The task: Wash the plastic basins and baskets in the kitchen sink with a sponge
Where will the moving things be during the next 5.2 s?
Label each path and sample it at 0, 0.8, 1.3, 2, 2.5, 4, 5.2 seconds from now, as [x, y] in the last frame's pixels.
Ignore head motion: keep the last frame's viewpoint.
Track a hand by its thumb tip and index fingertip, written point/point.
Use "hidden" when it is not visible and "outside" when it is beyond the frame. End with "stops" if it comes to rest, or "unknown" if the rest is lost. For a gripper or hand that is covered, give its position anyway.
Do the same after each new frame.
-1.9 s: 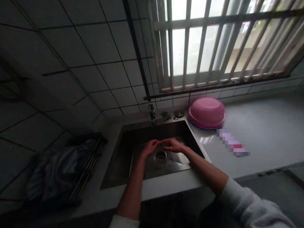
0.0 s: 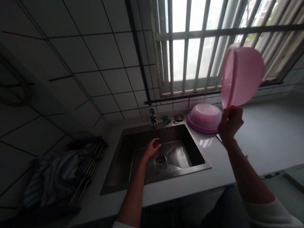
pink plastic colander basket: [241, 77] [161, 141] [160, 145] stops
left hand: [161, 145]/[159, 140] [151, 145]/[149, 138] [150, 124]/[148, 113] [149, 124]/[144, 116] [144, 141]/[146, 136] [145, 145]/[143, 138] [151, 122]/[149, 109]
right hand: [226, 111]/[227, 109] [176, 134]/[176, 134] [174, 137]/[171, 135] [173, 137]/[171, 134] [172, 141]/[169, 136] [172, 140]/[169, 138] [172, 138]/[169, 133]

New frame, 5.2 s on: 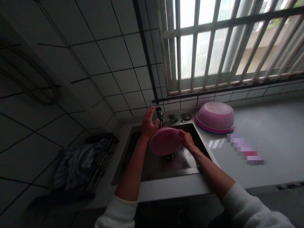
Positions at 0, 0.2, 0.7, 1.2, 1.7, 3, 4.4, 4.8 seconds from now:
pink plastic colander basket: [166, 141] [165, 142] [162, 144] [165, 139] [167, 141] [167, 152] [178, 145] [178, 144]
green scouring sponge: [173, 118] [173, 118] [173, 118] [173, 118] [173, 118] [177, 124] [168, 141] [165, 143]
left hand: [158, 120]/[156, 107] [160, 116]/[160, 105] [159, 118]/[160, 109] [159, 119]/[160, 110] [159, 125]/[158, 115] [157, 144]/[157, 142] [166, 139]/[164, 136] [163, 138]/[168, 141]
right hand: [179, 136]/[176, 131] [178, 135]/[176, 131] [173, 135]/[171, 133] [175, 132]/[174, 130] [179, 130]/[179, 130] [183, 119]/[180, 123] [164, 139]/[165, 141] [163, 142]/[163, 142]

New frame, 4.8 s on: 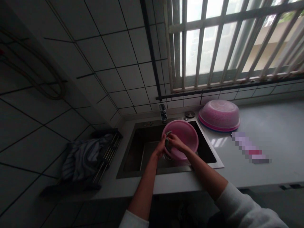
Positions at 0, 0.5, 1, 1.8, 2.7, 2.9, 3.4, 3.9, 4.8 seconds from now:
green scouring sponge: [168, 139] [167, 143] [165, 145] [172, 132] [172, 134] [166, 139] [169, 138] [169, 138] [165, 146]
right hand: [166, 139]/[166, 138] [166, 144]/[166, 144] [165, 147]/[164, 145] [170, 136]/[170, 135] [171, 135]/[172, 135] [165, 142]/[165, 142] [167, 142]/[167, 142] [169, 142]/[169, 141] [166, 150]/[165, 149]

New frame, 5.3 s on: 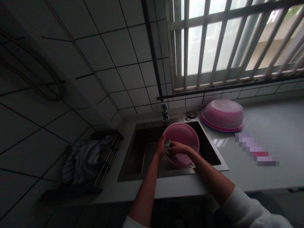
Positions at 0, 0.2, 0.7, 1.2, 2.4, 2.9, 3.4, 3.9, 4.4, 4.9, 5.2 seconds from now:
green scouring sponge: [168, 148] [172, 143] [183, 131] [172, 134] [170, 141] [176, 133] [174, 134] [175, 151] [178, 130] [171, 152] [176, 133]
left hand: [165, 135]/[169, 134] [167, 135]/[169, 134] [169, 134]/[173, 133] [169, 135]/[169, 133] [168, 136]/[170, 134] [172, 138]/[170, 135] [170, 135]/[174, 134] [166, 133]/[168, 131] [170, 134]/[174, 133] [163, 132]/[171, 133] [168, 134]/[175, 136]

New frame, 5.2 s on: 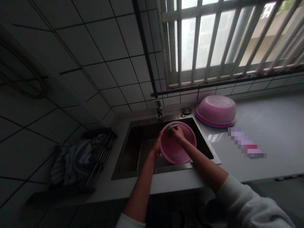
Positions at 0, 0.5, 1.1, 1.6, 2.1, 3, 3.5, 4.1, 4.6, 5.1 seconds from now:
green scouring sponge: [171, 130] [163, 141] [172, 129] [167, 134] [163, 146] [169, 131] [164, 137] [166, 132] [164, 142] [162, 144]
left hand: [163, 132]/[170, 133] [162, 132]/[167, 133] [165, 134]/[166, 132] [163, 132]/[168, 132] [161, 131]/[165, 131] [162, 132]/[170, 134] [161, 132]/[168, 134] [161, 131]/[168, 132] [162, 132]/[167, 133] [158, 131]/[163, 131]
right hand: [169, 130]/[168, 130] [164, 141]/[164, 141] [170, 130]/[169, 130] [165, 135]/[165, 135] [164, 148]/[165, 148] [168, 130]/[168, 131] [164, 137]/[164, 138] [167, 132]/[167, 132] [163, 144]/[163, 143] [161, 146]/[163, 147]

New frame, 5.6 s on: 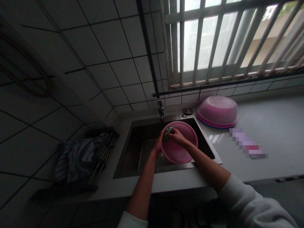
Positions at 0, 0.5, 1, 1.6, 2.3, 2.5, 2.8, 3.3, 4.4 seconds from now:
pink plastic colander basket: [179, 142] [178, 143] [176, 143] [178, 143] [174, 136] [180, 139] [181, 141] [178, 140] [182, 141]
green scouring sponge: [168, 132] [165, 138] [166, 130] [165, 146] [165, 139] [165, 139] [171, 129] [166, 146] [172, 130]
right hand: [167, 135]/[167, 133] [164, 140]/[164, 139] [167, 134]/[165, 133] [166, 149]/[165, 148] [164, 142]/[164, 139] [164, 143]/[164, 142] [169, 132]/[169, 130] [169, 151]/[167, 148] [171, 130]/[171, 129]

